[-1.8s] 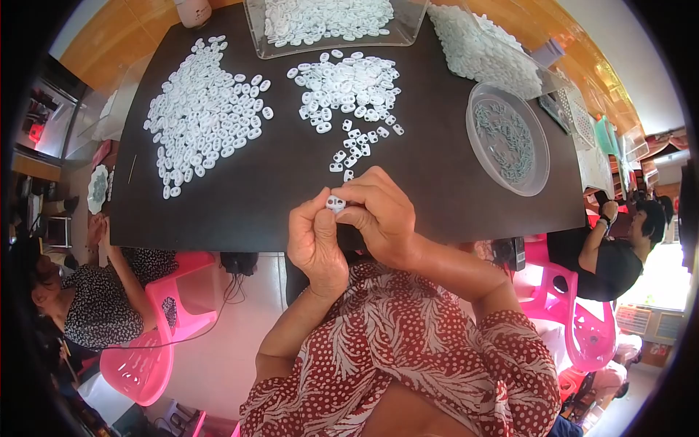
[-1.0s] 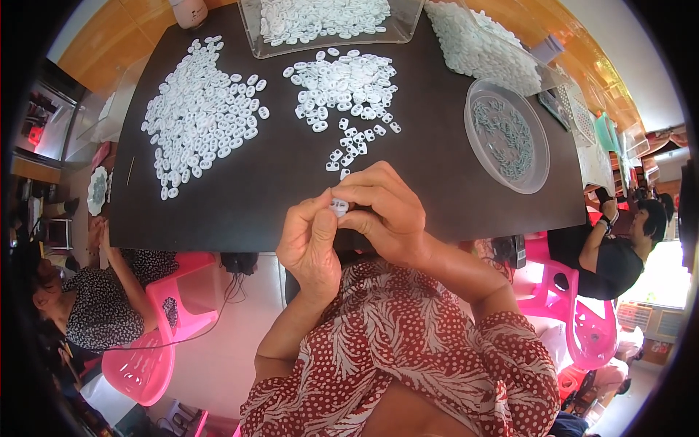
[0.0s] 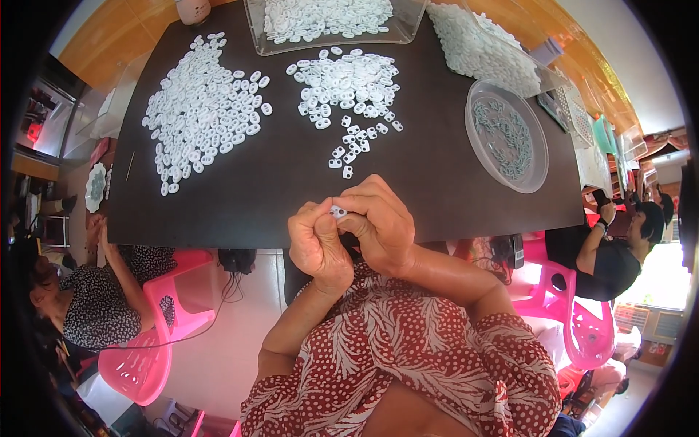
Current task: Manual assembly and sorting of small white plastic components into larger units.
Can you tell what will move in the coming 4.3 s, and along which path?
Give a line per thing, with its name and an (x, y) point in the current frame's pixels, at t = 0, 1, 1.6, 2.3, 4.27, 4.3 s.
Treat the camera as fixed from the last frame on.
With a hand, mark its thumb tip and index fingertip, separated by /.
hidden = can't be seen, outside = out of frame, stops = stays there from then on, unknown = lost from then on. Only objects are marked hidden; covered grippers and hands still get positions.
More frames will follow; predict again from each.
white two-hole plastic insert: (396, 126) (396, 126) (399, 124) hidden (380, 188) (380, 189)
left hand: (329, 220)/(329, 203) outside outside (366, 191)/(364, 174) (375, 187)/(374, 184) (375, 187)/(374, 185)
right hand: (342, 216)/(344, 198) (511, 12)/(516, 1) (405, 124)/(410, 123) (370, 176)/(371, 169) (477, 150)/(478, 143) (468, 154)/(468, 146)

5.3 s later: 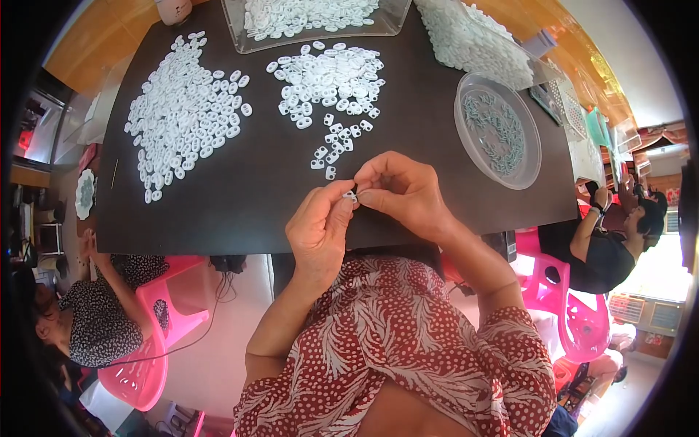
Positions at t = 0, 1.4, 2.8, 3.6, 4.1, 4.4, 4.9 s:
white two-hole plastic insert: (349, 197) (309, 191) (318, 186) (324, 188) (328, 189) stops
small metal spring: (356, 189) (317, 185) hidden hidden hidden hidden hidden
left hand: (349, 198)/(346, 181) (311, 192)/(311, 174) (314, 186)/(317, 171) unknown
right hand: (364, 194)/(362, 180) (330, 138)/(328, 132) (336, 173)/(326, 170) (347, 172)/(340, 169) (348, 175)/(338, 167) (346, 180)/(339, 174) (346, 183)/(337, 176)

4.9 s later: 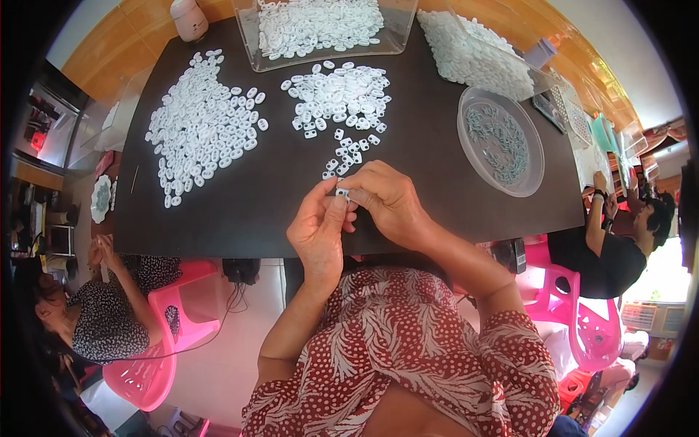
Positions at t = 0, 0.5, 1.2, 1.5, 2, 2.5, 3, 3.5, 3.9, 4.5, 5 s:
white two-hole plastic insert: (341, 198) (339, 198) (344, 204) (345, 210) (341, 213) (345, 216) (343, 221) (337, 221) (402, 139) hidden hidden
white oval plastic shell: (342, 192) (342, 192) (344, 196) (345, 202) (341, 206) (345, 211) (343, 217) (337, 219) (402, 137) hidden hidden
left hand: (339, 197)/(336, 180) (338, 198)/(336, 180) (335, 204)/(335, 184) (334, 212)/(334, 193) (332, 215)/(333, 199) (334, 220)/(337, 201) (333, 227)/(336, 210) (325, 221)/(331, 211) (319, 180)/(323, 168) (342, 132)/(332, 132) (329, 150)/(328, 154)
right hand: (355, 193)/(347, 187) (354, 203)/(349, 185) (351, 210)/(350, 190) (353, 213)/(351, 195) (348, 218)/(347, 197) (349, 221)/(353, 201) (343, 226)/(350, 207) (337, 223)/(343, 209) (409, 143)/(414, 134) (499, 17)/(502, 8) (396, 114)/(393, 111)

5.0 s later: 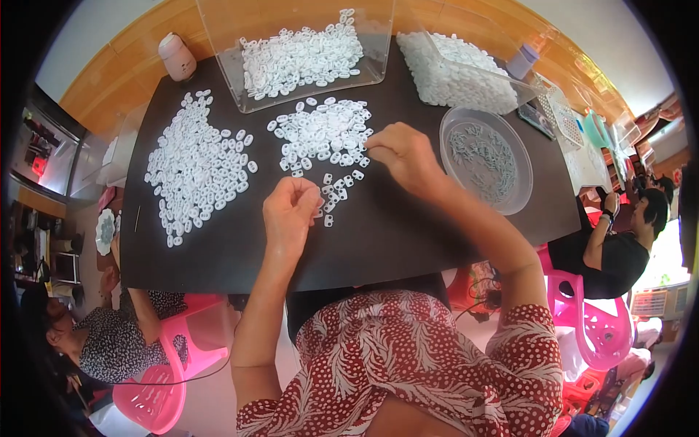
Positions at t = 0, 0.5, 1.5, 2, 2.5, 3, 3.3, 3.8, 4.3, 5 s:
white two-hole plastic insert: hidden (326, 215) (323, 227) (347, 239) (348, 236) (353, 232) (356, 230) (361, 225) (355, 231) (349, 235)
small metal spring: hidden hidden hidden hidden hidden hidden hidden (381, 217) (362, 228) (352, 233)
left hand: (316, 189)/(315, 192) (324, 215)/(326, 211) (321, 225)/(323, 223) (342, 234)/(342, 232) (346, 232)/(346, 230) unknown
right hand: (377, 148)/(374, 146) (362, 155)/(355, 154) (393, 162)/(390, 154) (470, 167)/(467, 161) (461, 164)/(463, 164) (465, 162)/(468, 163) (463, 165)/(465, 162) (391, 218)/(386, 212) (368, 232)/(366, 222) (358, 233)/(356, 225)

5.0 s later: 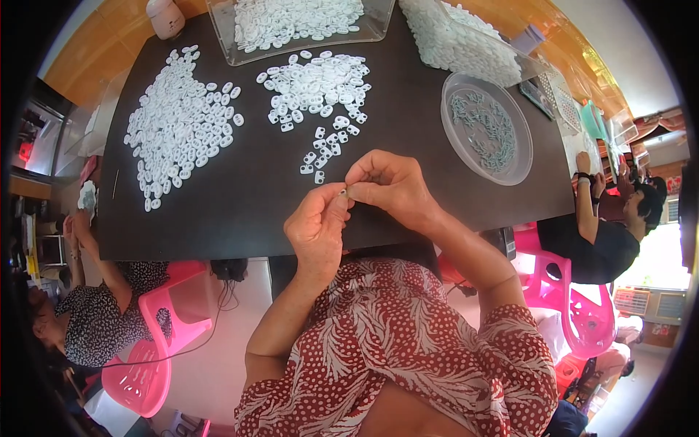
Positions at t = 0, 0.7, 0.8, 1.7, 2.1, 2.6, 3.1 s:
white two-hole plastic insert: (343, 192) (338, 190) (336, 190) (329, 187) (326, 186) (323, 180) (318, 175)
small metal spring: (346, 190) hidden hidden hidden (335, 184) (332, 177) (326, 175)
white oval plastic shell: (341, 121) (341, 121) (341, 121) (333, 122) (340, 124) (344, 173) (341, 185)
right hand: (353, 190)/(351, 182) (350, 187)/(350, 183) (349, 185)/(350, 184) (343, 119)/(347, 116) (348, 129)/(352, 128) (353, 169)/(346, 169) (345, 181)/(341, 182)

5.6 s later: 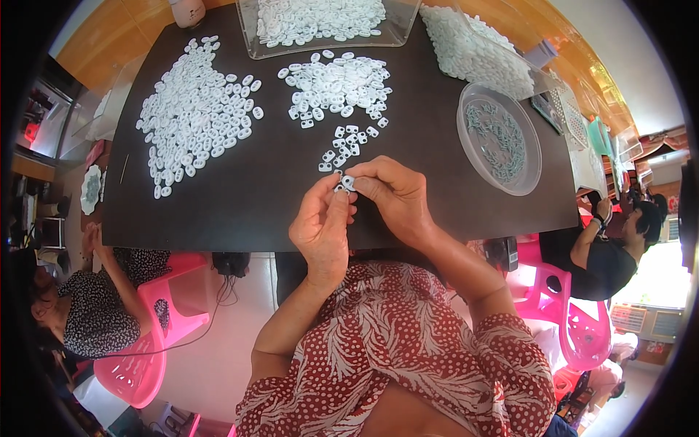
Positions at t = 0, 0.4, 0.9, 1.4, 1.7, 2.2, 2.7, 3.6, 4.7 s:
white two-hole plastic insert: (341, 189) (342, 190) (346, 188) (364, 190) (377, 191) (388, 193) (382, 195) (379, 196) (370, 197)
white oval plastic shell: (347, 182) (346, 184) (349, 184) (365, 183) (378, 184) (389, 186) (383, 189) (379, 191) (371, 195)
left hand: (342, 194)/(338, 175) (343, 192)/(340, 173) (343, 187)/(343, 172) (353, 185)/(357, 170) (367, 188)/(370, 170) (380, 192)/(380, 170) (374, 194)/(373, 176) (367, 197)/(370, 178) (357, 198)/(360, 182)
right hand: (361, 182)/(353, 174) (359, 185)/(351, 177) (361, 188)/(354, 176) (373, 194)/(372, 173) (384, 197)/(387, 176) (392, 202)/(399, 176) (386, 200)/(393, 177) (378, 202)/(391, 180) (375, 199)/(378, 187)

